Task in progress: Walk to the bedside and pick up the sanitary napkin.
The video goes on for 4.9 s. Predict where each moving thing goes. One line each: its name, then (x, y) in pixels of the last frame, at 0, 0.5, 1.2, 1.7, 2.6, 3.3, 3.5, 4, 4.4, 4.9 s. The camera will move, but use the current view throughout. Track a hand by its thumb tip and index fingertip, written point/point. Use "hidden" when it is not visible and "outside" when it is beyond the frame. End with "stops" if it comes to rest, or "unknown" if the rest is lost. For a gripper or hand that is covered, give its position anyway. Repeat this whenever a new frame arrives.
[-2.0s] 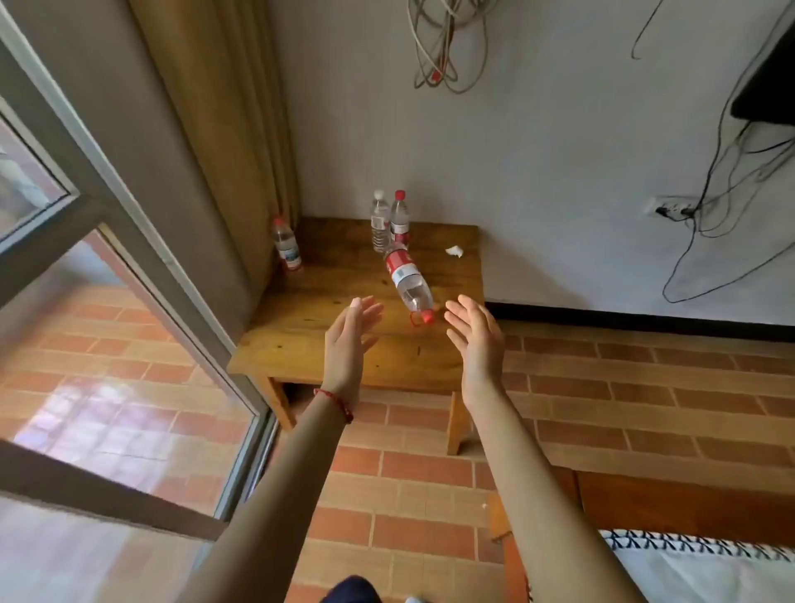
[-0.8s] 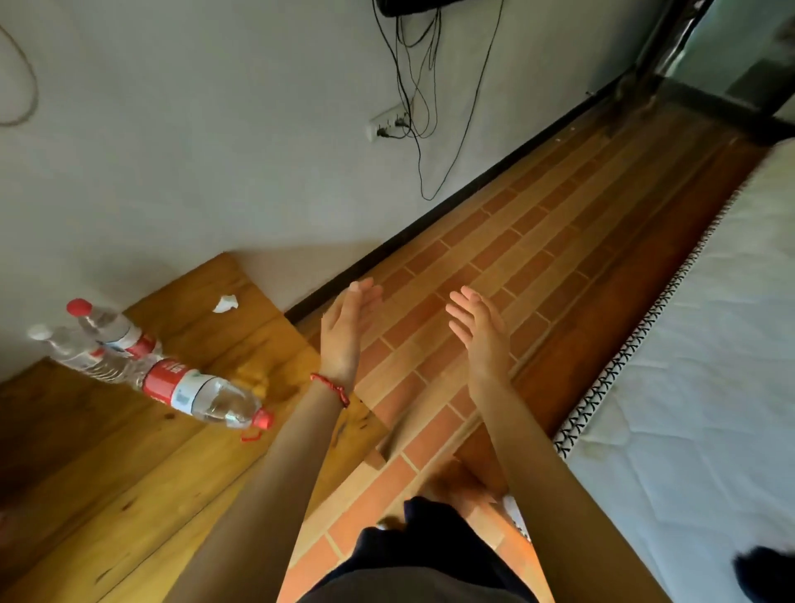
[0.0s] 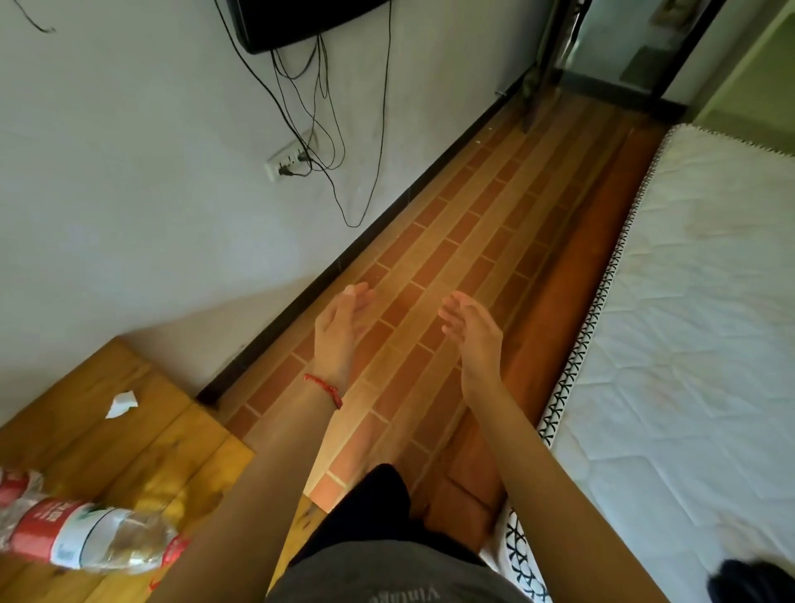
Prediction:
left hand: (351, 287)/(372, 284) (373, 205)/(390, 212) (381, 135)/(395, 140) (452, 117)/(463, 125) (517, 55)/(522, 67) (556, 27)/(562, 37) (578, 15)/(581, 25) (603, 3)/(605, 13) outside outside
right hand: (461, 299)/(448, 291) (472, 232)/(461, 224) (447, 159)/(439, 153) (506, 139)/(502, 136) (559, 80)/(555, 79) (594, 48)/(591, 49) (613, 35)/(609, 37) (636, 20)/(632, 24) (645, 0)/outside outside/(672, 0)

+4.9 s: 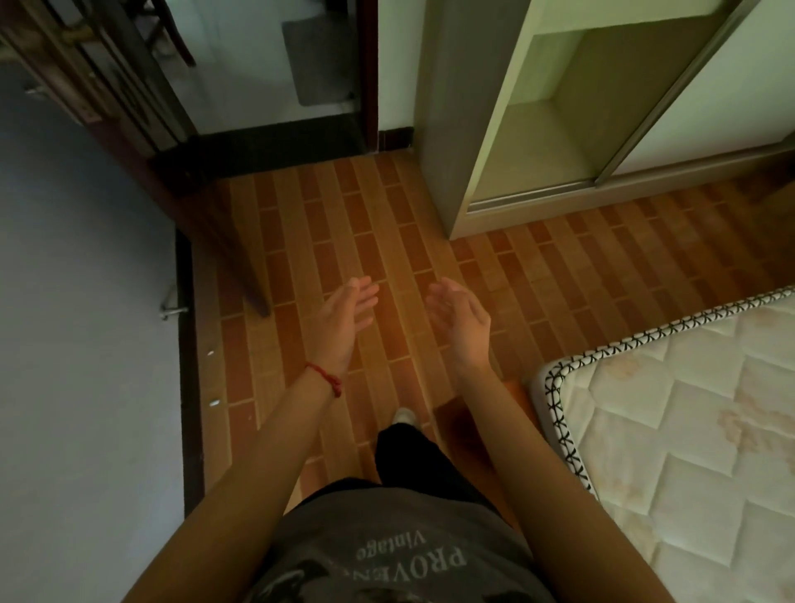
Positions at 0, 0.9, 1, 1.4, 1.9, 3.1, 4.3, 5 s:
left hand: (353, 278)/(373, 276) (498, 98)/(505, 112) (516, 80)/(523, 96) (584, 68)/(588, 86) (711, 72)/(714, 88) outside outside outside
right hand: (448, 289)/(437, 279) (557, 134)/(548, 130) (570, 118)/(564, 111) (638, 109)/(634, 104) (763, 121)/(759, 117) outside outside outside

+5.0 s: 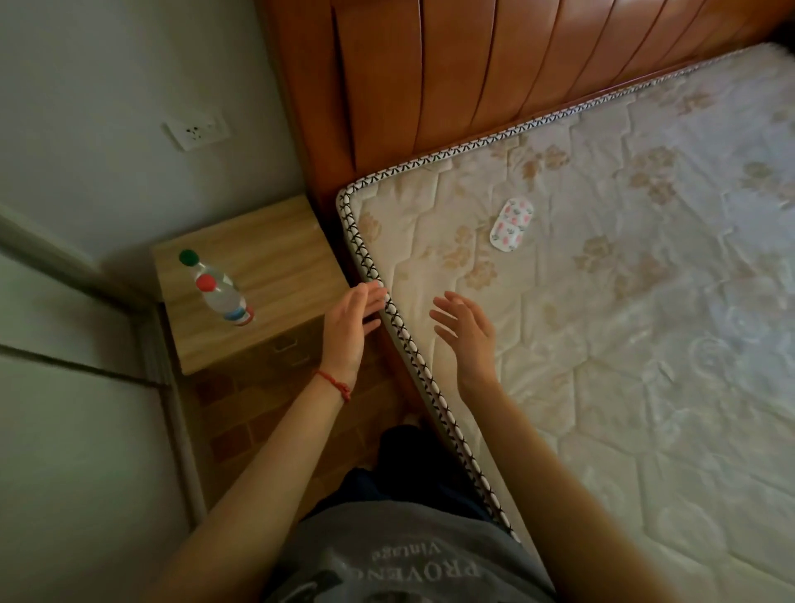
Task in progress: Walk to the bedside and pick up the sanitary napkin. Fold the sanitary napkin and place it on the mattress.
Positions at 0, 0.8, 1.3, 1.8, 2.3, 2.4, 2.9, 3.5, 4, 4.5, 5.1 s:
white floral-print sanitary napkin: (511, 224) (511, 224) (511, 224) (511, 224) (511, 224) (511, 224) (511, 224) (510, 221) (514, 213) (534, 192) (602, 109)
left hand: (362, 282)/(383, 282) (489, 185)/(501, 193) (494, 153)/(504, 161) (497, 168)/(504, 175) (493, 205)/(499, 207) (494, 216)/(499, 216) (489, 245)/(502, 235) (491, 241)/(501, 237) (501, 223)/(507, 222) (536, 176)/(539, 176) (610, 79)/(613, 78)
right hand: (453, 301)/(442, 293) (558, 225)/(551, 218) (550, 189)/(548, 181) (539, 204)/(540, 196) (521, 232)/(522, 229) (516, 235)/(519, 231) (497, 247)/(506, 240) (507, 246)/(507, 240) (512, 226)/(513, 226) (543, 184)/(545, 179) (620, 88)/(627, 74)

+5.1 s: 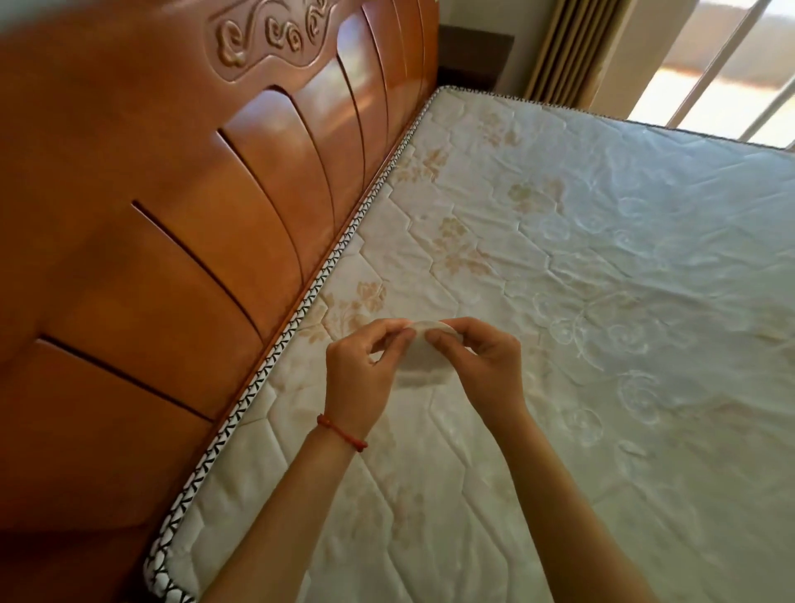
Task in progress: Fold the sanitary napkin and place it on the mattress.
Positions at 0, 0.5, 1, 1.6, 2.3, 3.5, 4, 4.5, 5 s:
white floral-print sanitary napkin: (422, 353) (444, 286) (513, 202) outside outside outside outside outside outside
left hand: (408, 329)/(409, 320) (433, 229)/(437, 220) (532, 48)/(555, 23) unknown
right hand: (428, 332)/(428, 329) (455, 236)/(462, 233) (576, 60)/(599, 41) unknown

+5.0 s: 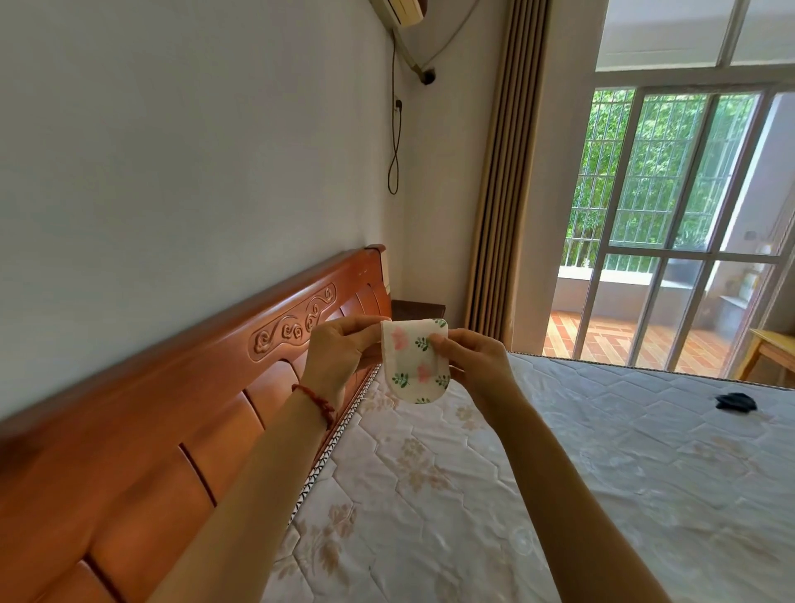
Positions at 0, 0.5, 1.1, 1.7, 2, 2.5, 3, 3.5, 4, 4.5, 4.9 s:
white floral-print sanitary napkin: (415, 359) (430, 350) (435, 374) (458, 340) (480, 345) (511, 398) (585, 544) outside hidden hidden hidden
left hand: (388, 326)/(391, 321) (414, 349)/(414, 348) (425, 359)/(424, 356) (433, 345)/(431, 344) (450, 344)/(449, 342) (479, 393)/(478, 390) (546, 519)/(544, 520) outside unknown
right hand: (432, 337)/(429, 338) (450, 331)/(448, 328) (441, 352)/(442, 350) (477, 329)/(475, 334) (501, 334)/(500, 337) (536, 392)/(536, 391) (620, 544)/(622, 549) outside unknown

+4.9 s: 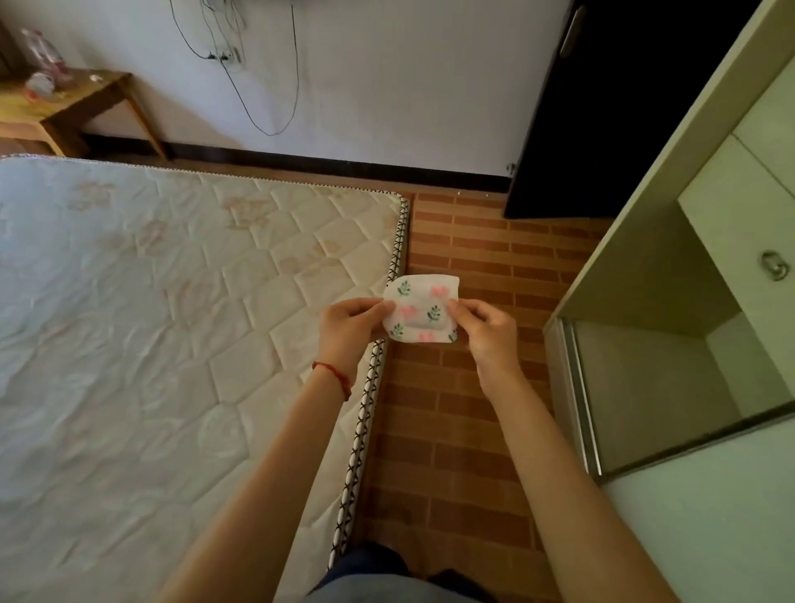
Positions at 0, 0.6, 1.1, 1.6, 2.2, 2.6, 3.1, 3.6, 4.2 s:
white floral-print sanitary napkin: (421, 308) (471, 248) (515, 194) (499, 136) (490, 106) (507, 83) (494, 65) (463, 44) (431, 25)
left hand: (391, 305)/(393, 306) (447, 244)/(450, 244) (495, 192)/(497, 192) (482, 134)/(482, 135) (476, 105)/(476, 105) (495, 81)/(496, 80) (482, 64)/(483, 64) (454, 44)/(454, 43) (423, 26)/(425, 25)
right hand: (443, 301)/(443, 304) (489, 243)/(491, 243) (531, 190)/(533, 190) (512, 135)/(512, 133) (501, 106)/(502, 104) (517, 81)/(518, 81) (502, 63)/(503, 61) (471, 42)/(471, 42) (436, 24)/(438, 23)

